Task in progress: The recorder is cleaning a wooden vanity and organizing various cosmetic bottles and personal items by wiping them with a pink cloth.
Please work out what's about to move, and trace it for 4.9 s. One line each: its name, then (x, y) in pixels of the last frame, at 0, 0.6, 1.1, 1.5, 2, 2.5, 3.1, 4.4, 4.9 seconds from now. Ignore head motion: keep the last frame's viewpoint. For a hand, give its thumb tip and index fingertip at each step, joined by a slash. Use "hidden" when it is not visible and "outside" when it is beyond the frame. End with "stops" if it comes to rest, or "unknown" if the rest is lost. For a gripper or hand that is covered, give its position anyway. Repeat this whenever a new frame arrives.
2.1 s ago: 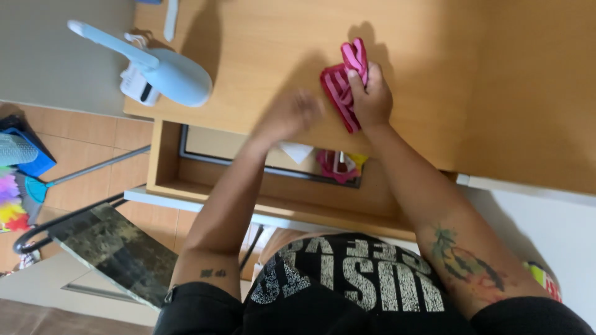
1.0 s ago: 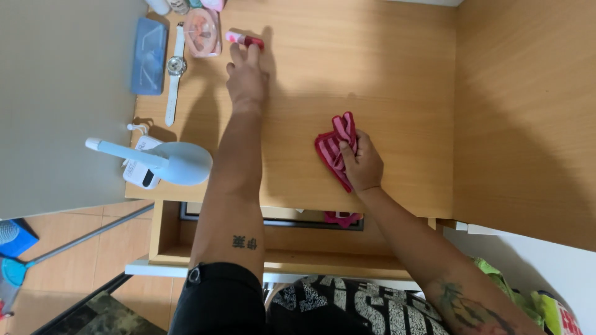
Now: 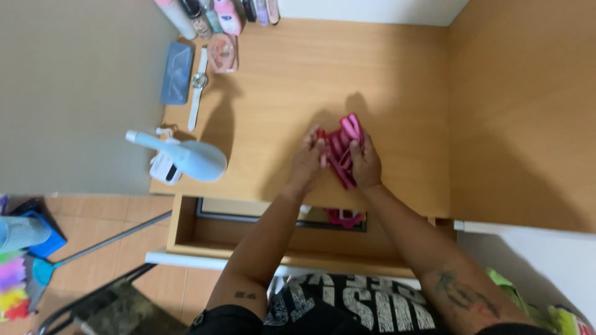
pink striped cloth: (343, 149) (360, 177) (354, 179) (350, 176) (328, 156) (329, 152) (330, 150) (354, 194) (356, 183)
red lip gloss tube with pink cap: (322, 147) (344, 208) hidden hidden hidden hidden hidden hidden hidden
round peach compact: (222, 50) hidden hidden hidden hidden (228, 48) (257, 69) (339, 205) (324, 249)
pink rectangular blush palette: (224, 63) (224, 63) (224, 63) (224, 63) (224, 63) (224, 63) (262, 77) (269, 154) hidden
left hand: (321, 139)/(322, 127) (345, 205)/(349, 190) (353, 217)/(352, 208) (345, 209)/(338, 193) (315, 177)/(311, 181) (254, 68)/(219, 53) (272, 82)/(237, 70) (355, 226)/(329, 188) (333, 262)/(310, 233)
right hand: (350, 142)/(353, 129) (379, 154)/(368, 157) (359, 172)/(359, 160) (353, 174)/(356, 159) (326, 169)/(331, 150) (328, 168)/(336, 146) (330, 164)/(337, 144) (359, 194)/(333, 193) (361, 173)/(350, 173)

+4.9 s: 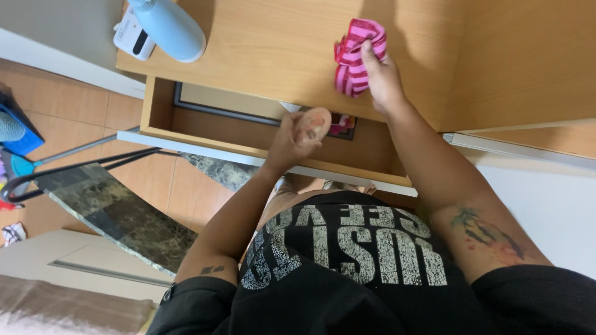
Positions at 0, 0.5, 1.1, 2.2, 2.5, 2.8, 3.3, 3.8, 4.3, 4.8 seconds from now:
pink striped cloth: (359, 56) (339, 56) (338, 53) (337, 52) (337, 52) (337, 52) (336, 52) (333, 53) (336, 50) (340, 47)
round peach compact: (313, 126) (300, 134) (299, 107) (294, 105) (294, 105) (294, 105) (297, 105) (293, 106) (301, 120) (307, 110)
left hand: (320, 144)/(301, 113) (312, 146)/(293, 132) (318, 117)/(284, 97) (349, 127)/(338, 112) (346, 129)/(336, 122) (346, 135)/(334, 114) (313, 105)/(291, 92) (289, 128)/(282, 94) (290, 132)/(307, 102) (295, 11)/outside
right hand: (367, 42)/(353, 45) (341, 55)/(338, 45) (338, 61)/(340, 42) (335, 60)/(337, 45) (334, 61)/(336, 44) (334, 61)/(336, 45) (335, 61)/(336, 48) (332, 63)/(334, 48) (331, 60)/(335, 43) (332, 60)/(346, 46)

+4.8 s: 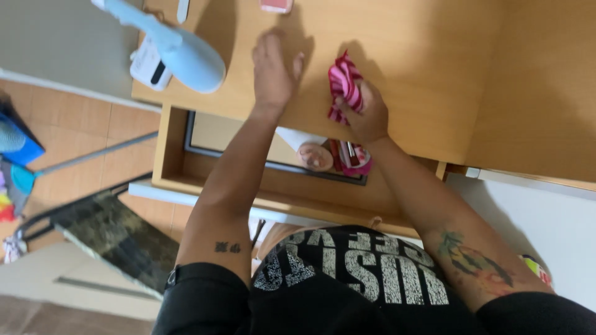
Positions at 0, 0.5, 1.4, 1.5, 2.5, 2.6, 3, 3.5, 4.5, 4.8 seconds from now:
pink striped cloth: (344, 87) (354, 92) (362, 116) (385, 100) (367, 118) (369, 119) (369, 118) (378, 183) (378, 177) (378, 169)
pink rectangular blush palette: (276, 5) (286, 8) (355, 147) (369, 148) (294, 137) (295, 135) (306, 134) (310, 129) stops
wooden drawer with white front: (293, 181) (293, 181) (293, 181) (293, 181) (293, 181) (293, 181) (293, 181) (293, 181) (293, 181) (286, 168)
left hand: (299, 56)/(282, 33) (306, 29)/(260, 6) (363, 163)/(346, 135) (369, 169)/(346, 133) (273, 145)/(280, 120) (273, 137)/(276, 120) (292, 128)/(292, 119) (303, 139)/(303, 124) (325, 170)/(321, 150) (315, 212)/(340, 184)
right hand: (337, 100)/(350, 87) (348, 107)/(357, 89) (358, 137)/(353, 113) (383, 117)/(372, 104) (382, 97)/(373, 101) (384, 101)/(378, 102) (384, 100)/(379, 98) (359, 156)/(367, 132) (373, 154)/(375, 142) (366, 147)/(368, 146)

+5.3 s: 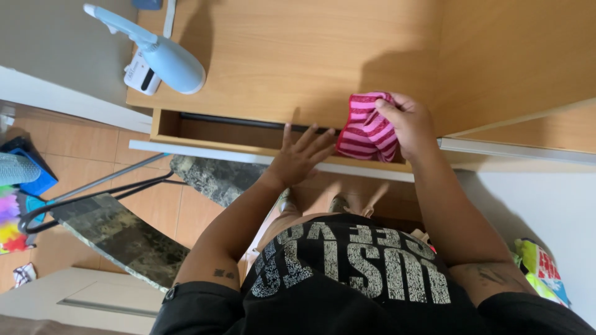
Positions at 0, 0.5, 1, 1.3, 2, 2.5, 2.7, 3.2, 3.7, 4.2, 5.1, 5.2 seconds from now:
pink striped cloth: (368, 128) (333, 87) (345, 77) (319, 92) (298, 92) (287, 131) (294, 101) (284, 135) (299, 119) (301, 124) (275, 164) (274, 164)
wooden drawer with white front: (279, 144) (210, 181) stops
white power bank with cord: (143, 74) (143, 74) (187, 86) (190, 147) (231, 187) (258, 187) (280, 175) (257, 185) (268, 164) (268, 169) (230, 186) (232, 187)
left hand: (321, 175)/(337, 146) (265, 121)/(250, 108) (215, 104)/(169, 80) (221, 151)/(188, 150) (274, 165)/(257, 136) (300, 168)/(285, 123) (308, 171)/(291, 125) (296, 171)/(275, 123) (282, 145)/(274, 117) (264, 133)/(269, 121) (113, 174)/(115, 180) (64, 171)/(77, 170)
right hand: (379, 103)/(373, 98) (324, 110)/(328, 72) (328, 110)/(327, 80) (319, 93)/(313, 87) (315, 110)/(299, 98) (288, 149)/(268, 97) (288, 117)/(284, 94) (282, 145)/(271, 111) (300, 129)/(283, 99) (296, 128)/(284, 99) (255, 160)/(235, 145) (254, 161)/(235, 143)

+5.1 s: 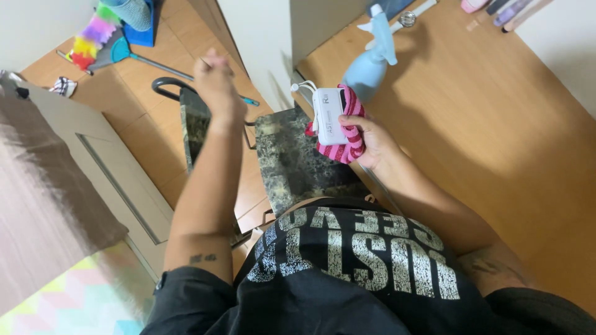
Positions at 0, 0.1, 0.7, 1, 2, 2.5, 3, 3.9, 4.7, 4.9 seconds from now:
pink striped cloth: (348, 138) (347, 138) (335, 115) (371, 106) (427, 153) (480, 143) (568, 153) (496, 94) (404, 97) (405, 103)
white power bank with cord: (331, 115) (326, 121) (313, 108) (373, 110) (506, 133) outside outside outside stops
light blue desk lamp: (367, 72) (367, 72) (367, 72) (367, 72) (367, 72) (367, 72) (367, 72) (367, 72) (368, 44) (343, 31)
left hand: (220, 56)/(219, 61) (195, 24)/(198, 33) (312, 98)/(324, 96) (342, 96)/(350, 90) (445, 135)/(442, 117) (442, 157)/(464, 137) (442, 154)/(464, 138) (408, 138)/(413, 125) (361, 83)/(337, 53) (398, 95)/(387, 70)
right hand: (340, 121)/(328, 102) (337, 122)/(328, 101) (325, 121)/(336, 83) (374, 86)/(367, 78) (434, 164)/(456, 139) (497, 156)/(512, 129) (588, 162)/outside (495, 100)/(528, 73) (391, 112)/(415, 82) (384, 118)/(402, 87)

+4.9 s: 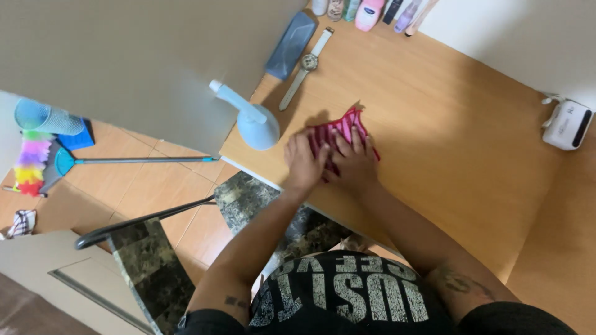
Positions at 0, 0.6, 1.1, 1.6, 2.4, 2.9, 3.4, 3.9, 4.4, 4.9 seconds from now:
pink striped cloth: (343, 140) (398, 108) (351, 140) (350, 146) (368, 159) (397, 154) stops
white wristwatch: (309, 62) (302, 78) (390, 126) (376, 161) (346, 131) (438, 147) (521, 127) (536, 114) (527, 117) (527, 117)
left hand: (324, 147)/(305, 130) (297, 117)/(293, 108) (357, 178)/(359, 171) (366, 189)/(370, 179) (311, 102)/(312, 102) (405, 130)/(408, 121) (392, 190)/(403, 154) (391, 192)/(402, 156) (382, 191)/(387, 158) (373, 184)/(371, 157)
right hand: (321, 172)/(325, 141) (393, 114)/(391, 111) (361, 128)/(364, 126) (357, 153)/(352, 143) (366, 171)/(372, 165) (410, 150)/(409, 136) (497, 132)/(510, 120) (501, 121)/(521, 110) (336, 101)/(339, 88) (286, 96)/(272, 64)

